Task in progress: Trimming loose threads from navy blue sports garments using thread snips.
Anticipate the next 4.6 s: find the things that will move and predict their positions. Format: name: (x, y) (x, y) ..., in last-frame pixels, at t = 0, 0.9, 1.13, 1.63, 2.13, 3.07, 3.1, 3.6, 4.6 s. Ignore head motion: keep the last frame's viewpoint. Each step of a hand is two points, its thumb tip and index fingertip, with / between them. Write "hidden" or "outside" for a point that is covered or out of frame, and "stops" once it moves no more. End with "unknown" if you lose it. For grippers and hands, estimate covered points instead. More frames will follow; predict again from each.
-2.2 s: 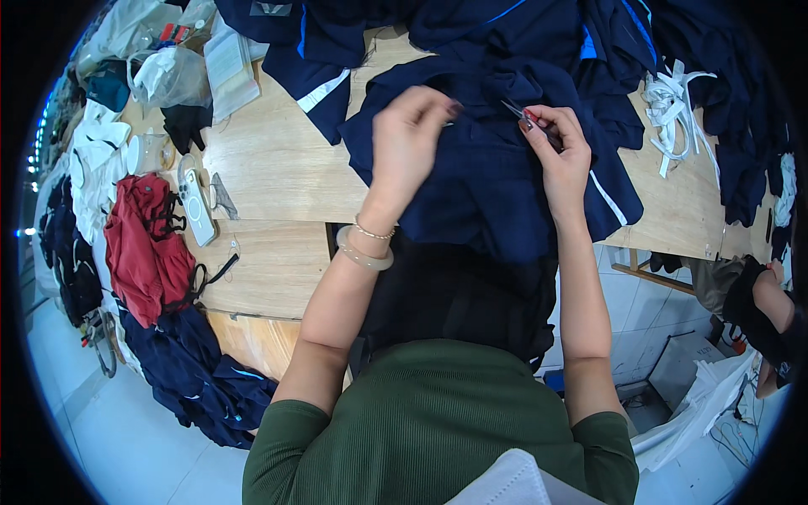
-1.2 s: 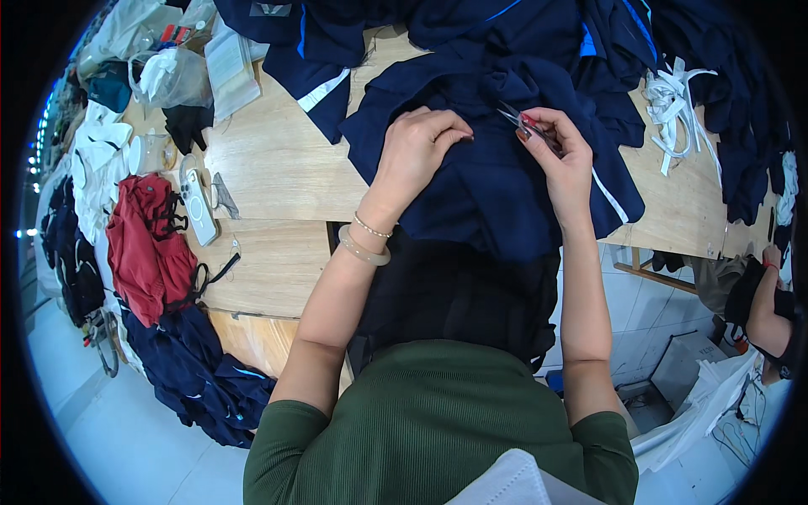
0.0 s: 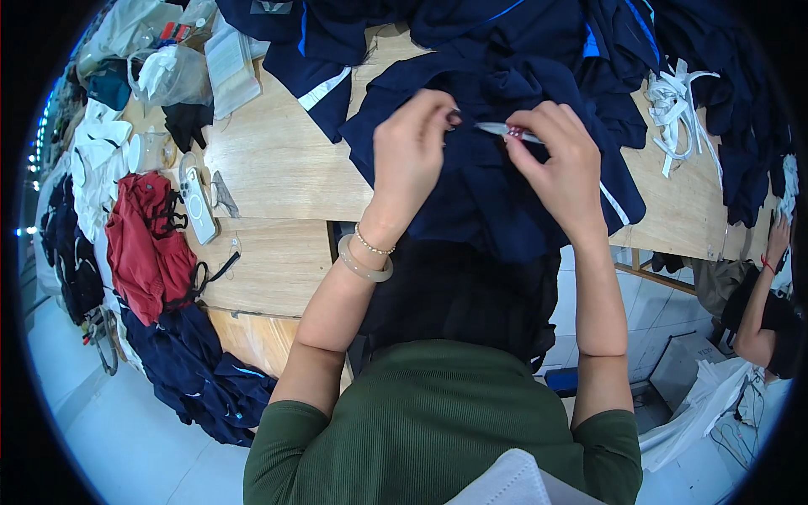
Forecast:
navy sports shorts with white stripe: (486, 164) (497, 157) (499, 156) (499, 154) (497, 156) (496, 157) (497, 157) (497, 155) (518, 153)
red-handled thread snips: (510, 131) (557, 119) (546, 137) (568, 101) (546, 136) (545, 139) (545, 139) (546, 139) (602, 77)
left hand: (439, 106)/(445, 111) (460, 147)/(467, 148) (462, 147)/(474, 152) (466, 125)/(478, 129) (466, 123)/(480, 121) (469, 122)/(482, 121) (469, 122)/(482, 121) (467, 120)/(480, 120) (447, 114)/(492, 129)
right hand: (515, 137)/(521, 124) (527, 121)/(524, 122) (517, 137)/(516, 119) (543, 104)/(545, 97) (540, 149)/(556, 117) (539, 153)/(555, 124) (540, 153)/(555, 124) (537, 150)/(552, 124) (556, 72)/(553, 70)

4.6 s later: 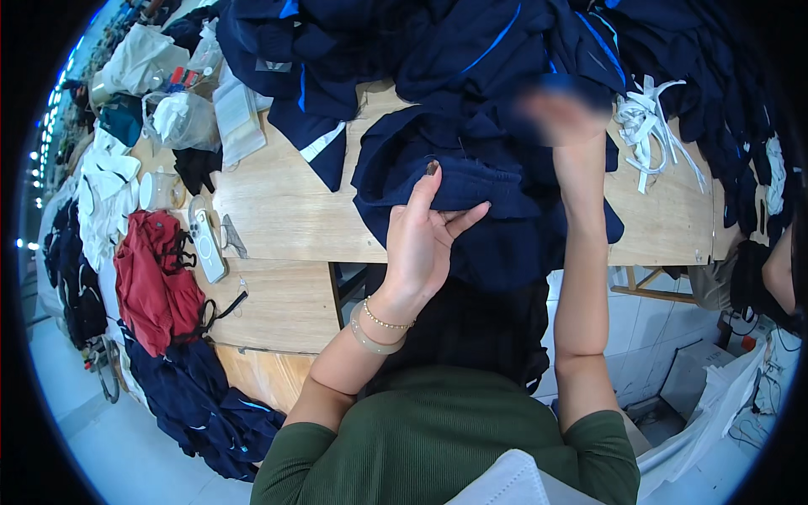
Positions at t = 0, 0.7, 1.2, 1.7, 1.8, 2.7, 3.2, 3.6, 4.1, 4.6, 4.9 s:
navy sports shorts with white stripe: (486, 192) (482, 190) (482, 192) (481, 193) (481, 193) (481, 191) (483, 232) (481, 195) (476, 198) (471, 201) (466, 200)
red-handled thread snips: (555, 111) (545, 175) (525, 183) (532, 181) (526, 185) (561, 172) (513, 143) (536, 158) (554, 171) (584, 163) (596, 160)
left hand: (422, 165)/(462, 174) (457, 172)/(474, 179) (454, 170)/(475, 178) (452, 171)/(471, 177) (451, 171)/(471, 177) (452, 171)/(472, 178) (413, 164)/(473, 169) (421, 198)/(461, 202) (383, 170)/(369, 168) (280, 177)/(295, 164) (312, 160)/(323, 149)
right hand: (513, 115)/(512, 112) (536, 185)/(553, 171) (518, 195)/(535, 176) (520, 193)/(541, 176) (521, 194)/(541, 178) (532, 167)/(531, 170) (525, 135)/(497, 121) (564, 115)/(551, 107) (542, 185)/(560, 165) (636, 173)/(627, 159) (591, 161)/(586, 150)

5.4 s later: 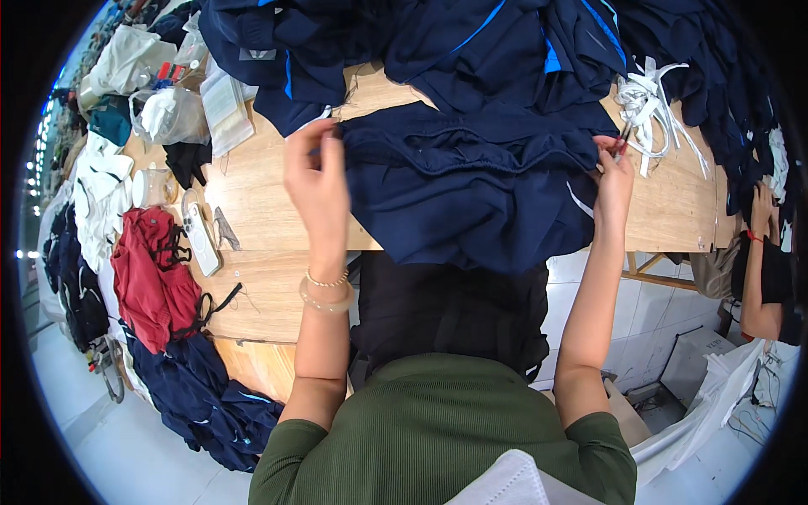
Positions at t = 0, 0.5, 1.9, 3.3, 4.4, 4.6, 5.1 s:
navy sports shorts with white stripe: (467, 187) (469, 187) (466, 188) (481, 189) (479, 188) (486, 185) (514, 195)
red-handled thread snips: (620, 145) (595, 152) (484, 163) (550, 158) (504, 154) (631, 139) (606, 155)
left hand: (334, 135)/(333, 126) (451, 162)/(449, 153) (442, 141)/(443, 143) (473, 138)/(472, 138) (462, 128)/(462, 130) (440, 134)/(440, 143) (519, 182)/(522, 169)
right hand: (601, 146)/(593, 138) (598, 152)/(587, 151) (487, 170)/(497, 162) (545, 170)/(553, 152) (504, 161)/(508, 146) (623, 141)/(618, 127) (608, 156)/(600, 149)

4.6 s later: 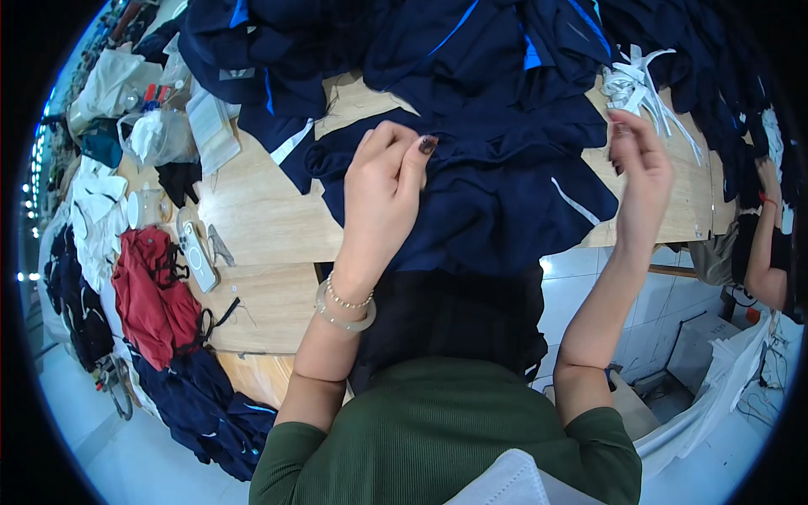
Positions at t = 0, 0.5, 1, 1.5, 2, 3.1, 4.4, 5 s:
navy sports shorts with white stripe: (470, 189) (501, 197) (510, 195) (502, 206) (487, 192) (481, 190) (481, 200) (477, 201)
red-handled thread snips: (619, 133) (594, 150) (592, 155) (542, 168) (535, 171) (558, 131) (524, 162) (529, 158)
left hand: (420, 142)/(421, 150) (505, 184)/(508, 170) (510, 151)/(513, 149) (496, 182)/(500, 179) (471, 124)/(471, 130) (469, 130)/(478, 140) (485, 164)/(486, 160) (476, 166)/(480, 159)
right hand: (610, 135)/(604, 121) (596, 151)/(588, 144) (594, 156)/(588, 149) (548, 174)/(548, 176) (544, 173)/(538, 174) (543, 137)/(524, 134) (512, 167)/(501, 151) (502, 163)/(497, 158)

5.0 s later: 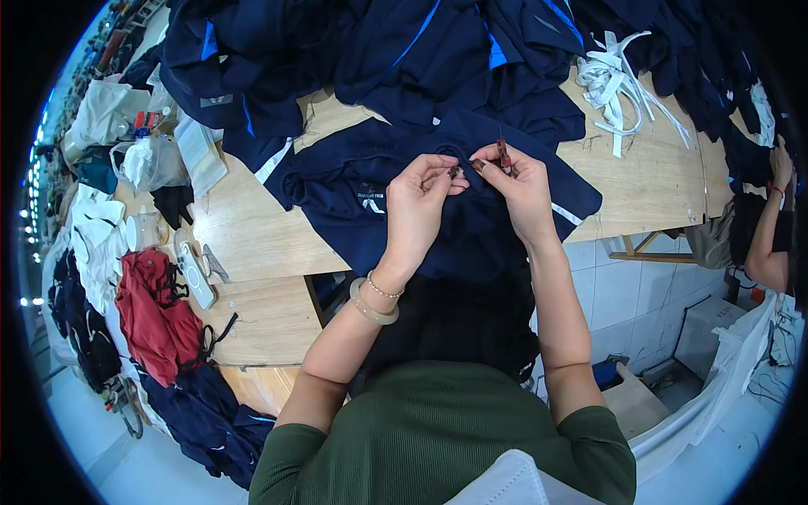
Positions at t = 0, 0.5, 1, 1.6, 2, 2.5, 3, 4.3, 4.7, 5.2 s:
navy sports shorts with white stripe: (454, 205) (465, 207) (460, 207) (461, 213) (463, 212) (462, 205) (454, 208) (445, 186) (443, 183) (442, 180)
red-handled thread snips: (504, 158) (493, 162) (488, 166) (477, 174) (471, 170) (470, 169) (467, 171) (470, 213) (470, 207) (466, 200)
left hand: (451, 170)/(455, 163) (459, 192)/(456, 160) (443, 177)/(440, 171) (454, 198)/(431, 172) (451, 200)/(433, 170) (450, 190)/(446, 174) (431, 195)/(437, 194) (435, 204)/(439, 205) (435, 200)/(439, 201) (433, 197)/(437, 197)
right hand: (477, 165)/(472, 160) (473, 171)/(467, 163) (470, 173)/(464, 166) (464, 179)/(459, 172) (460, 178)/(456, 167) (460, 178)/(456, 167) (458, 180)/(458, 172) (478, 217)/(469, 232) (478, 213)/(467, 221) (475, 207)/(465, 216)

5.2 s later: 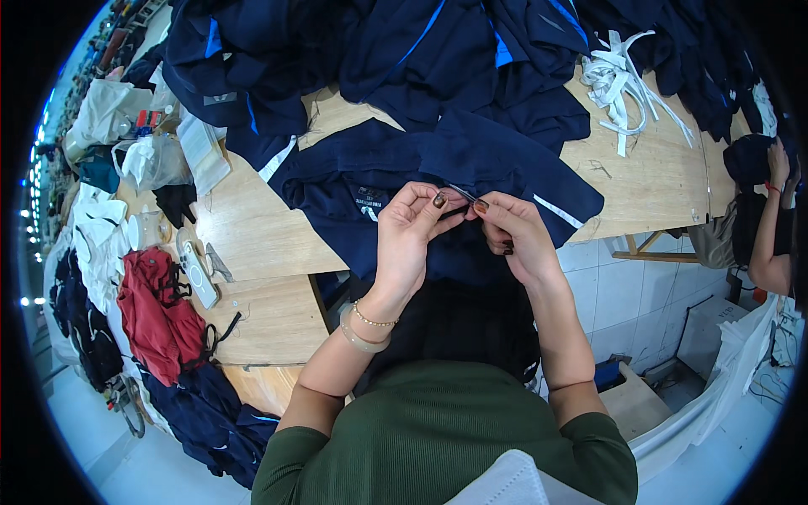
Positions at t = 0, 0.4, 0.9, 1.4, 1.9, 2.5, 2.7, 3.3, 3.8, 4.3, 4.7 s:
navy sports shorts with white stripe: (448, 178) (447, 175) (456, 202) (454, 197) (458, 198) (455, 194) (454, 194) (451, 194) (452, 195) (488, 231) (471, 196)
red-handled thread snips: (472, 198) (469, 194) (539, 172) (526, 163) (518, 103) (502, 107) (508, 116) (492, 114) (498, 106) (561, 142) (530, 135)
left hand: (440, 196)/(443, 195) (438, 191)/(442, 191) (444, 185)/(439, 176) (447, 136)/(447, 125) (454, 126)/(453, 113) (443, 123)/(439, 115) (440, 117)/(437, 111) (431, 104)/(436, 102) (429, 116)/(433, 108) (512, 192)/(517, 169) (463, 179)/(467, 174)
right hand: (481, 205)/(471, 215) (478, 199)/(469, 210) (545, 162)/(519, 172) (526, 157)/(507, 164) (518, 111)/(506, 114) (499, 114)/(494, 111) (501, 122)/(505, 108) (494, 123)/(497, 107) (509, 111)/(512, 99) (535, 147)/(532, 144) (508, 144)/(497, 157)

